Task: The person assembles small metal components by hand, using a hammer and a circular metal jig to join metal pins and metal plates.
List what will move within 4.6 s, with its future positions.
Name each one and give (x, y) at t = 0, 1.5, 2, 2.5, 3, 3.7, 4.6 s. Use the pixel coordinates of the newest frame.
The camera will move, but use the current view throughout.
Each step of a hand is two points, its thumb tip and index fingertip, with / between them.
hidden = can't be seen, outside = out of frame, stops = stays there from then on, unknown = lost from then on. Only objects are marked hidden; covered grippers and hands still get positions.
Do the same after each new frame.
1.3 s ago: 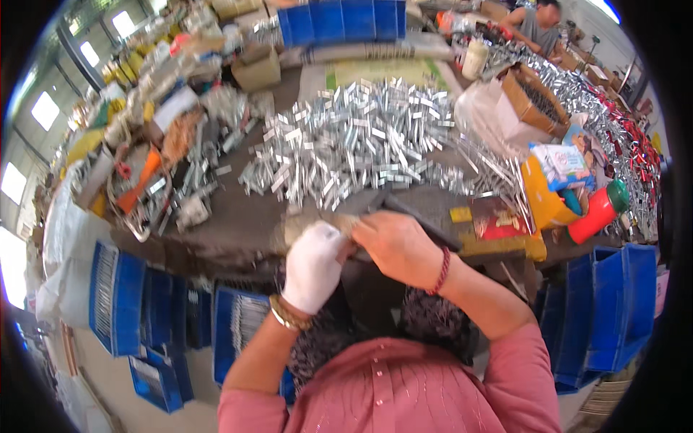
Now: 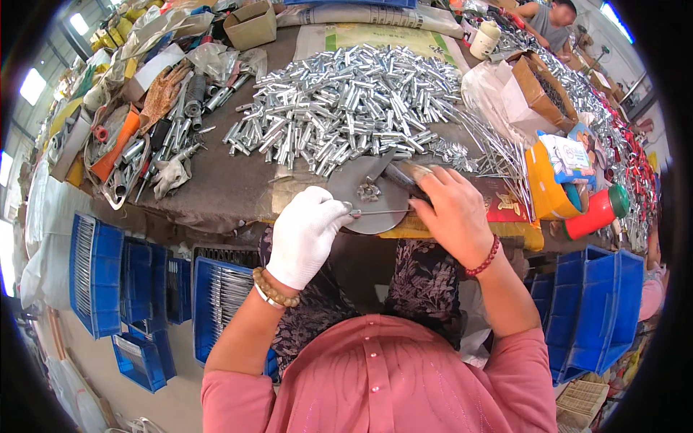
silver slotted metal cylinder: (349, 212) (349, 210) (337, 226) (220, 304) hidden hidden hidden
thin flat metal strip: (383, 212) (373, 237) (355, 260) hidden hidden hidden hidden
left hand: (344, 221)/(344, 209) (335, 216)/(332, 195) (340, 243)/(318, 209) (226, 307)/(215, 303) (221, 306)/(212, 307) (292, 170)/(300, 161) (340, 223)/(338, 212)
right hand: (418, 200)/(414, 173) (388, 250)/(396, 241) (360, 286)/(357, 270) (431, 208)/(428, 189) (416, 221)/(410, 199) (413, 253)/(418, 245) (482, 186)/(474, 171)

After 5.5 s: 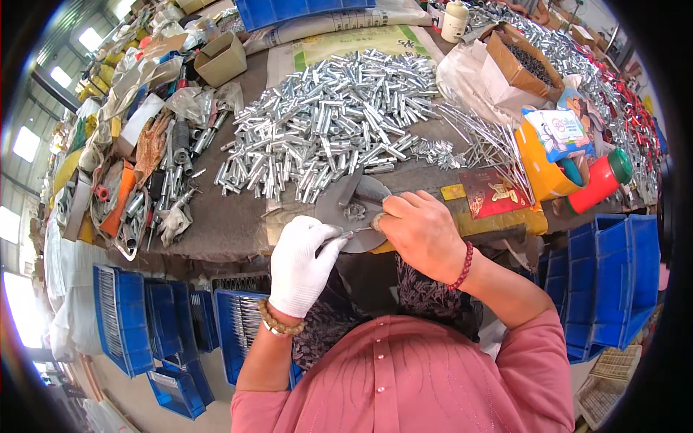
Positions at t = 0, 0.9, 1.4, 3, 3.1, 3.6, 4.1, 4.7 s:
dark hammer: (375, 195) (375, 195) (375, 195) (375, 195) (375, 195) (382, 210) (388, 202) (383, 199)
right hand: (391, 230)/(388, 230) (420, 200)/(420, 199) (463, 175)/(468, 160) (354, 246)/(332, 229) (363, 246)/(346, 231) (413, 228)/(401, 209) (414, 225)/(406, 213) (410, 217)/(397, 193)

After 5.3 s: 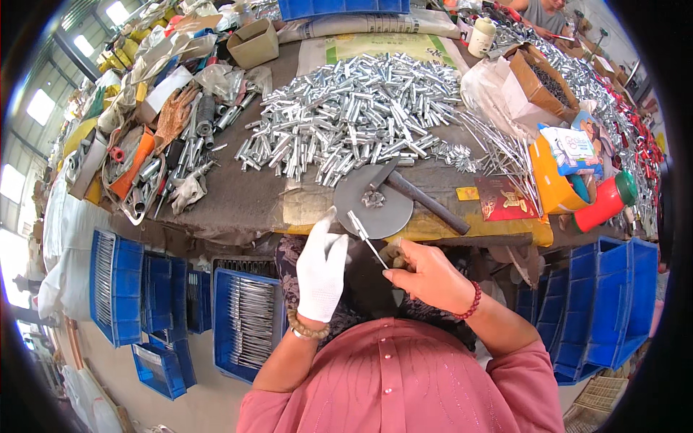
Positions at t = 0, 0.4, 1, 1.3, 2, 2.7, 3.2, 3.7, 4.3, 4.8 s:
silver slotted metal cylinder: (356, 224) (336, 229) (240, 323) hidden hidden hidden hidden hidden hidden hidden
thin flat metal strip: (376, 253) (360, 271) hidden hidden hidden hidden hidden hidden hidden hidden
silver slotted metal cylinder: hidden hidden hidden hidden hidden (284, 183) (347, 218) (351, 219) stops
thin flat metal strip: hidden hidden hidden hidden hidden hidden hidden (386, 221) (372, 221) (371, 222)
left hand: (342, 241)/(333, 217) (339, 247)/(316, 219) (245, 322)/(237, 321) (241, 314)/(232, 315) (280, 157)/(270, 139) (288, 187)/(284, 179) (346, 226)/(344, 216) (350, 227)/(348, 219) (350, 230)/(347, 219) (350, 231)/(346, 225)
right hand: (388, 276)/(394, 263) (381, 277)/(378, 253) (414, 221)/(409, 203) (416, 226)/(411, 203) (393, 242)/(387, 228) (478, 182)/(484, 169) (489, 174)/(491, 154) (404, 229)/(408, 225) (394, 226)/(397, 222) (396, 223)/(394, 220)

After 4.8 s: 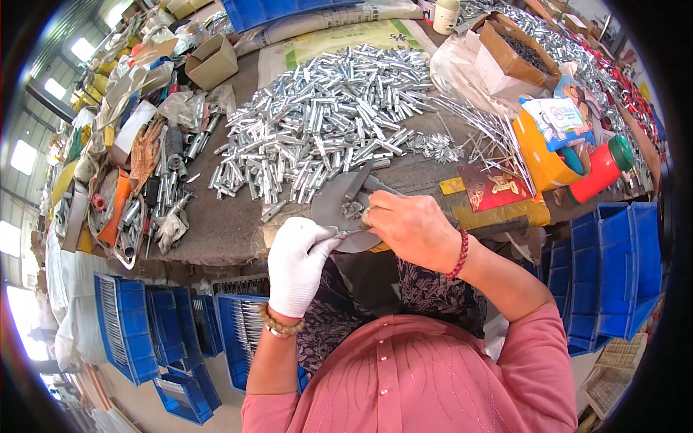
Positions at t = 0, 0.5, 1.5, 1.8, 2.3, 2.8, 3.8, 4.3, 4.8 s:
dark hammer: (381, 188) (381, 188) (381, 188) (381, 188) (381, 188) (385, 188) (392, 188) (379, 220) (384, 216)
thin flat metal strip: (354, 231) (357, 230) (364, 229) (366, 229) (369, 228) (355, 224) (374, 224) hidden hidden
right hand: (381, 228)/(378, 225) (366, 236)/(366, 236) (472, 160)/(478, 154) (464, 163)/(467, 159) (454, 167)/(458, 154) (366, 222)/(357, 203) (409, 204)/(400, 180) (410, 238)/(391, 230) (414, 235)/(392, 220)

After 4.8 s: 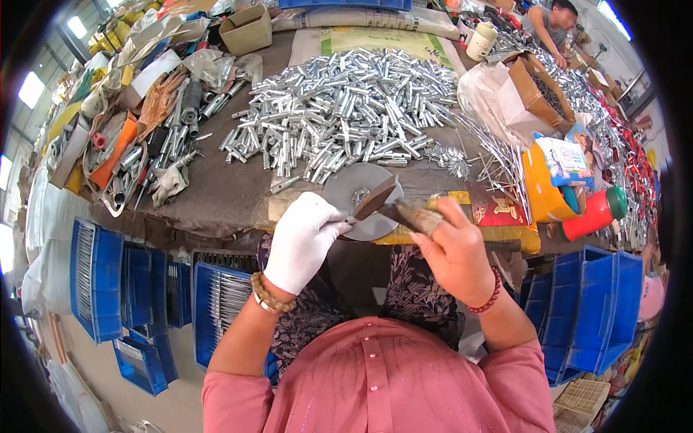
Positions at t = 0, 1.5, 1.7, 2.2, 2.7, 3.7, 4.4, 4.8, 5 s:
dark hammer: (396, 211) (408, 185) (408, 185) (408, 185) (408, 185) (408, 185) (389, 215) (391, 203) (394, 192)
thin flat metal strip: hidden (365, 224) (372, 223) (382, 221) (364, 223) (378, 227) (377, 222) (377, 220) (371, 228)
right hand: (420, 235)/(405, 216) (409, 206)/(414, 196) (468, 186)/(478, 182) (462, 183)/(471, 176) (376, 219)/(376, 208) (396, 207)/(395, 190) (412, 245)/(398, 233) (403, 227)/(397, 207) (396, 239)/(399, 228)

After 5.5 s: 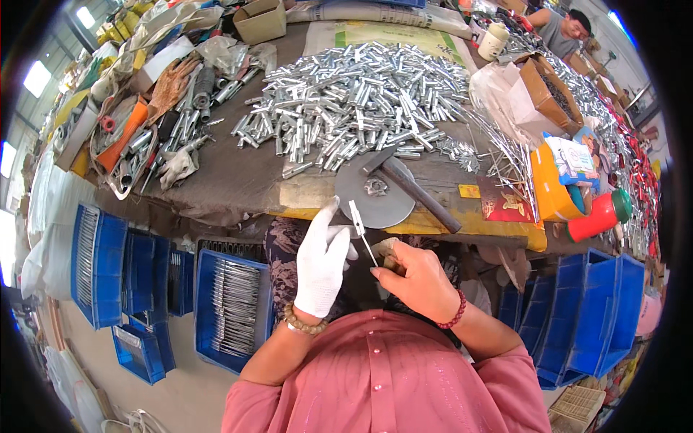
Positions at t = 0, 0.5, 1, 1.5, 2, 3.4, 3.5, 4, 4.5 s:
silver slotted metal cylinder: (356, 216) (270, 247) (223, 309) hidden hidden hidden hidden hidden hidden
silver slotted metal cylinder: hidden hidden hidden hidden (281, 166) (349, 210) (348, 210) (346, 213) (350, 209)
left hand: (343, 233)/(334, 202) (279, 262)/(261, 244) (229, 309)/(219, 309) (196, 266)/(193, 265) (283, 175)/(284, 155) (346, 214)/(345, 205) (346, 218)/(344, 207) (344, 223)/(340, 217) (347, 218)/(343, 211)
right hand: (374, 273)/(383, 259) (404, 236)/(400, 206) (415, 224)/(408, 204) (399, 240)/(392, 227) (426, 238)/(430, 228) (394, 220)/(398, 218) (392, 220)/(395, 218) (381, 227)/(382, 225) (469, 176)/(474, 180)

